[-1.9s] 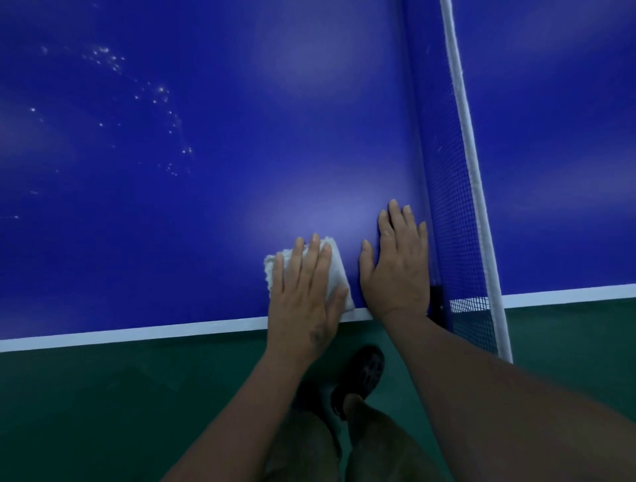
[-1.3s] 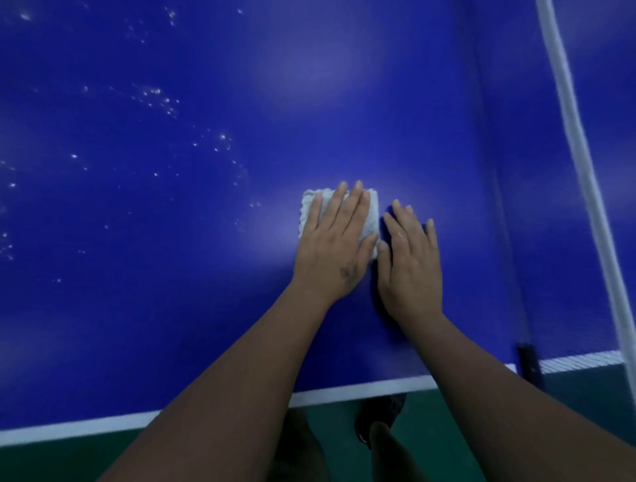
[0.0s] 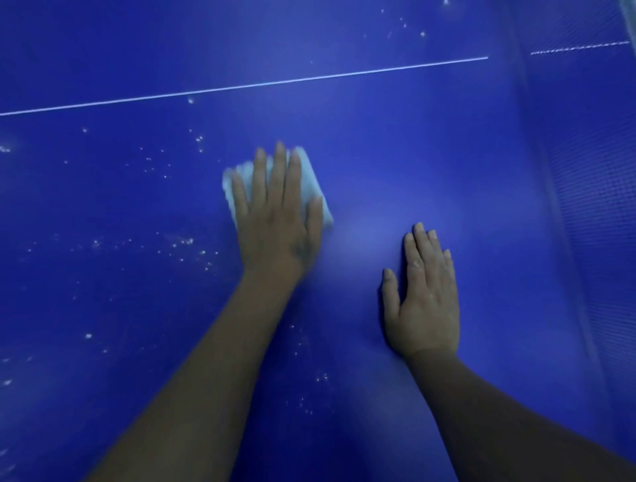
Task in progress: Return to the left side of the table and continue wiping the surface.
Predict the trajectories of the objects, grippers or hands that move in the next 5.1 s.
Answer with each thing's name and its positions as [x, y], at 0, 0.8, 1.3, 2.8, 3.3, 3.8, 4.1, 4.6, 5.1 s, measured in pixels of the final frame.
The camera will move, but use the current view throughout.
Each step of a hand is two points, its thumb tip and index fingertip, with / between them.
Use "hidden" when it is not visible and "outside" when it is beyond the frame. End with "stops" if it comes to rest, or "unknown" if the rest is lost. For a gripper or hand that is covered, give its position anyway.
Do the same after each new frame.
light blue folded cloth: [276, 195] [279, 124] [224, 262] [327, 349] [231, 288] [239, 357] [278, 329] [342, 416] [348, 430]
left hand: [309, 194]/[285, 154] [308, 133]/[299, 94] [255, 258]/[223, 221] [362, 356]/[347, 308] [263, 285]/[233, 245] [272, 349]/[238, 311] [311, 322]/[278, 285] [378, 425]/[367, 375] [383, 442]/[378, 390]
right hand: [395, 269]/[419, 234] [395, 269]/[419, 235] [396, 267]/[419, 235] [405, 343]/[427, 309] [407, 340]/[426, 306] [408, 340]/[426, 305] [407, 340]/[425, 306] [405, 341]/[424, 307] [426, 424]/[443, 389]

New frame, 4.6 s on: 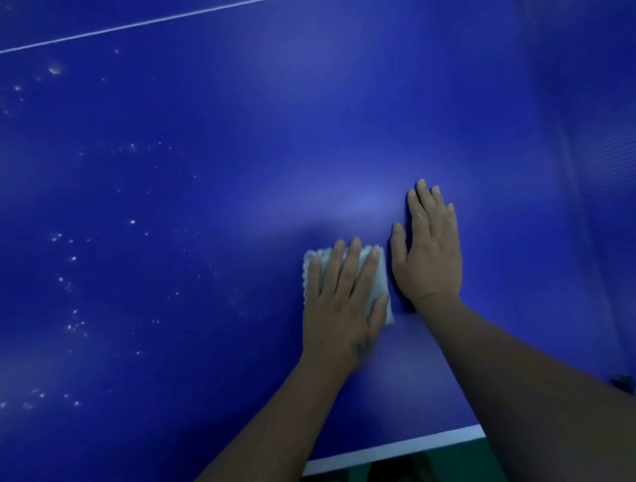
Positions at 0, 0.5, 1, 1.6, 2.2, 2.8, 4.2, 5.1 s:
light blue folded cloth: [347, 287] [352, 298] [278, 342] [283, 371] [354, 434] [359, 400] [342, 403] [320, 381]
left hand: [379, 294]/[368, 251] [383, 306]/[378, 263] [304, 336]/[275, 304] [304, 353]/[265, 332] [387, 434]/[365, 394] [391, 405]/[374, 362] [379, 403]/[348, 364] [347, 386]/[336, 345]
right hand: [402, 221]/[419, 191] [422, 294]/[438, 262] [423, 295]/[439, 261] [422, 296]/[439, 262] [425, 347]/[439, 313] [421, 358]/[439, 321] [422, 356]/[439, 321] [394, 342]/[398, 314]

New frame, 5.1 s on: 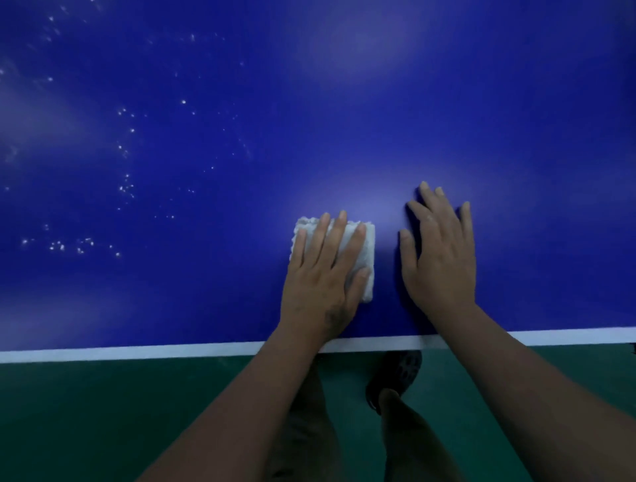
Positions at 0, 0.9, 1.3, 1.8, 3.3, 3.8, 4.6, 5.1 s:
light blue folded cloth: [333, 258] [292, 16] outside [235, 64] [183, 86] [245, 159] [222, 83] [177, 162]
left hand: [358, 266]/[353, 225] [313, 12]/outside outside [262, 61]/[248, 33] [211, 85]/[187, 58] [275, 166]/[265, 128] [248, 80]/[235, 49] [204, 157]/[182, 129]
right hand: [412, 225]/[420, 200] [327, 48]/[344, 23] [329, 50]/[344, 25] [328, 48]/[345, 24] [327, 48]/[344, 24] [317, 73]/[336, 48] [317, 178]/[329, 145] [318, 179]/[329, 146]

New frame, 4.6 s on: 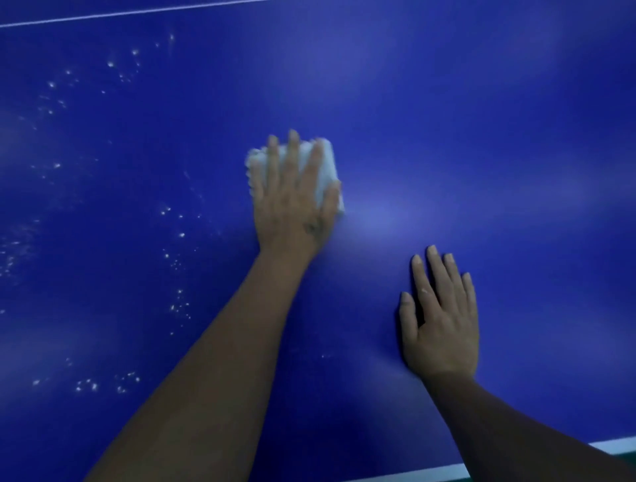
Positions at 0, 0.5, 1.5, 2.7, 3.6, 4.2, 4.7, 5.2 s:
light blue folded cloth: [294, 181] [248, 278] [348, 336] [277, 433] [373, 463] [306, 391] [321, 413] [291, 326]
left hand: [329, 181]/[308, 143] [280, 270]/[250, 236] [383, 342]/[370, 296] [305, 419]/[270, 390] [405, 460]/[388, 418] [337, 386]/[311, 347] [353, 411]/[332, 369] [316, 336]/[312, 295]
right hand: [412, 291]/[424, 256] [412, 292]/[423, 256] [419, 309]/[429, 275] [428, 379]/[445, 339] [433, 376]/[449, 338] [436, 377]/[450, 340] [435, 380]/[449, 341] [358, 329]/[361, 300]

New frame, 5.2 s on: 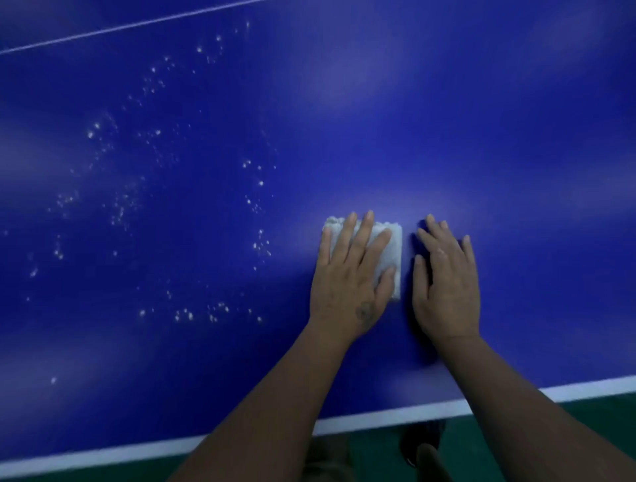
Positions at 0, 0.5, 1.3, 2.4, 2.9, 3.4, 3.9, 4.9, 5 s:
light blue folded cloth: [361, 258] [315, 98] [246, 117] [188, 98] [202, 163] [278, 174] [281, 222] [197, 224] [197, 223]
left hand: [385, 265]/[378, 230] [337, 97]/[329, 70] [272, 115]/[255, 89] [209, 92]/[189, 72] [228, 158]/[202, 133] [305, 178]/[294, 144] [309, 229]/[297, 191] [226, 221]/[199, 191] [225, 222]/[198, 192]
right hand: [426, 254]/[426, 230] [349, 119]/[362, 97] [343, 119]/[364, 94] [344, 120]/[365, 95] [343, 118]/[364, 94] [340, 136]/[360, 111] [352, 245]/[366, 211] stops

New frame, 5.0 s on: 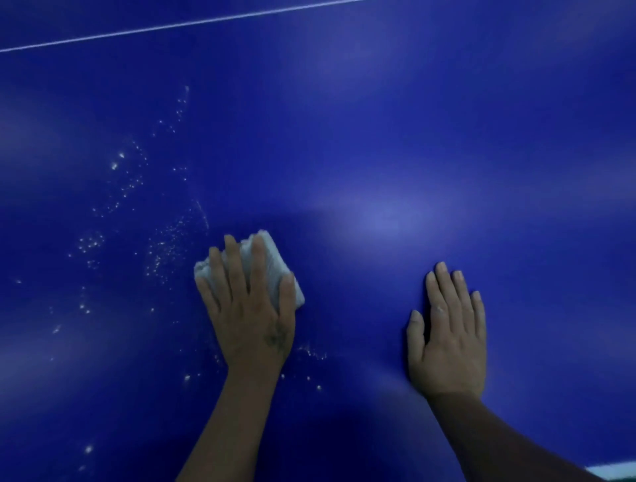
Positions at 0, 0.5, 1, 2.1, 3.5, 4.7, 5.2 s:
light blue folded cloth: [249, 281] [335, 237] [356, 328] [275, 416] [343, 476] outside outside
left hand: [280, 280]/[248, 245] [372, 240]/[347, 201] [383, 341]/[380, 293] [302, 400]/[267, 368] [371, 472]/[355, 430] outside/[301, 442] [326, 476]/[301, 433]
right hand: [423, 312]/[440, 276] [425, 310]/[440, 275] [423, 310]/[439, 276] [425, 379]/[444, 338] [400, 416]/[420, 373] stops

